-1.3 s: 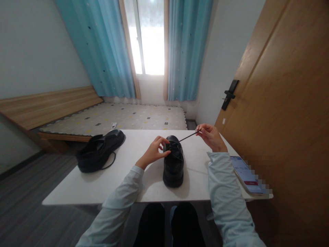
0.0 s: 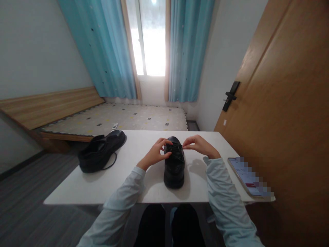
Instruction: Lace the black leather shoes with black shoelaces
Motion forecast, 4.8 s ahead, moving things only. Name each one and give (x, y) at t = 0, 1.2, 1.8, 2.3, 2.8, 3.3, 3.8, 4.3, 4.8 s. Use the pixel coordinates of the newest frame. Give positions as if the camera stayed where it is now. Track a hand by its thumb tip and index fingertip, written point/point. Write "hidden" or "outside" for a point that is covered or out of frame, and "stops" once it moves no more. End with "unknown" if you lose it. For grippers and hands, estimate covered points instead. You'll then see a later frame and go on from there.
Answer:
left hand: (170, 153)/(172, 145) (170, 154)/(172, 146) (169, 153)/(172, 146) (170, 153)/(171, 142) (170, 154)/(172, 143) (170, 147)/(170, 142) (170, 142)/(168, 143) (169, 142)/(167, 144) (166, 143)/(165, 146)
right hand: (183, 148)/(183, 148) (179, 152)/(176, 151) (177, 150)/(175, 149) (174, 150)/(171, 150) (175, 162)/(176, 165) (178, 153)/(178, 155) (175, 142)/(176, 144) (173, 144)/(177, 145) (179, 144)/(181, 145)

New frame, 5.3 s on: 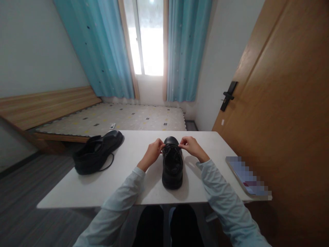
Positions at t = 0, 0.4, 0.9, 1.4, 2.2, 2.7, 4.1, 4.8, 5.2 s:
left hand: (165, 144)/(163, 147) (165, 145)/(168, 145) (168, 146)/(168, 147) (163, 149)/(163, 150) (168, 146)/(168, 147) (168, 145)/(165, 148) (166, 145)/(164, 147) (173, 148)/(171, 148) (169, 146)/(168, 148)

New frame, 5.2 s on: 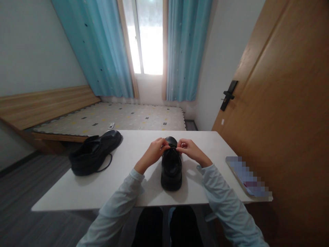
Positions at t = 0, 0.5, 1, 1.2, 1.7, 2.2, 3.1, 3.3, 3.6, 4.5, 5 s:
black shoelace: (172, 148) (172, 149) (173, 148) (173, 146) (173, 148) (172, 148) (172, 149) (172, 150) (172, 149) (179, 151) (180, 152)
left hand: (169, 146)/(167, 148) (164, 148)/(161, 151) (169, 148)/(168, 145) (172, 147)/(172, 145) (171, 147)/(170, 148) (165, 147)/(164, 149) (163, 150)/(162, 154) (163, 150)/(162, 153) (165, 148)/(165, 149) (176, 156)/(174, 156) (176, 155)/(174, 155)
right hand: (176, 149)/(179, 149) (180, 154)/(185, 154) (177, 149)/(178, 147) (175, 142)/(178, 146) (173, 147)/(177, 148) (179, 149)/(183, 149) (181, 153)/(185, 153) (181, 153)/(185, 153) (182, 152)/(180, 149) (179, 159)/(177, 153) (180, 159)/(177, 153)

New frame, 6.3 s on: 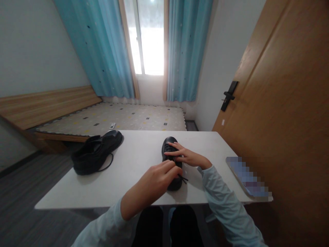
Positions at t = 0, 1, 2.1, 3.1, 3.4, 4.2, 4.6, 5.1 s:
black shoelace: (178, 172) (171, 141) (171, 144) (173, 146) (173, 147) (172, 149) stops
left hand: (173, 172)/(179, 176) (172, 134)/(172, 129) (174, 134)/(172, 135) (173, 152)/(171, 147) (171, 151)/(172, 146) (169, 152)/(170, 150) (166, 142)/(164, 146) (164, 139)/(162, 142)
right hand: (173, 159)/(165, 154) (173, 145)/(173, 147) (170, 148)/(171, 149) (172, 145)/(173, 145) (173, 145)/(173, 145) (175, 145)/(174, 146) (177, 144)/(175, 145) (183, 140)/(180, 145)

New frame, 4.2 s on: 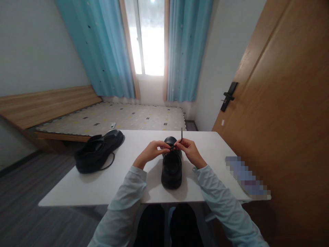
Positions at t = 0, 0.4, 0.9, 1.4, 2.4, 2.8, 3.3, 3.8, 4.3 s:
left hand: (170, 151)/(171, 149) (168, 141)/(166, 145) (165, 138)/(163, 141) (164, 139)/(161, 143) (169, 151)/(167, 151) (168, 151)/(166, 150) (166, 151)/(167, 150) (165, 148)/(167, 152) (167, 146)/(170, 146)
right hand: (176, 144)/(175, 145) (178, 144)/(176, 144) (184, 139)/(181, 144) (183, 140)/(183, 146) (174, 154)/(179, 154) (177, 154)/(180, 156) (177, 154)/(172, 154) (177, 151)/(171, 148) (174, 148)/(169, 147)

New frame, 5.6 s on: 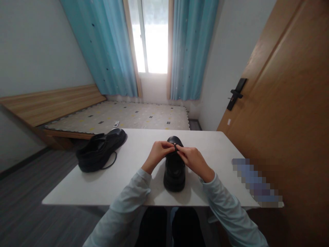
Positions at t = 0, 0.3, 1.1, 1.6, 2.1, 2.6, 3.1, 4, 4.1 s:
left hand: (176, 149)/(175, 148) (176, 151)/(175, 151) (174, 153)/(174, 153) (171, 151)/(169, 154) (170, 152)/(168, 154) (170, 150)/(166, 154) (173, 152)/(169, 154) (170, 156)/(167, 157) (171, 154)/(167, 156)
right hand: (178, 153)/(173, 146) (178, 151)/(173, 148) (178, 152)/(180, 152) (181, 153)/(182, 154) (180, 153)/(183, 154) (179, 153)/(184, 157) (179, 153)/(183, 156) (182, 157)/(187, 160) (182, 156)/(187, 159)

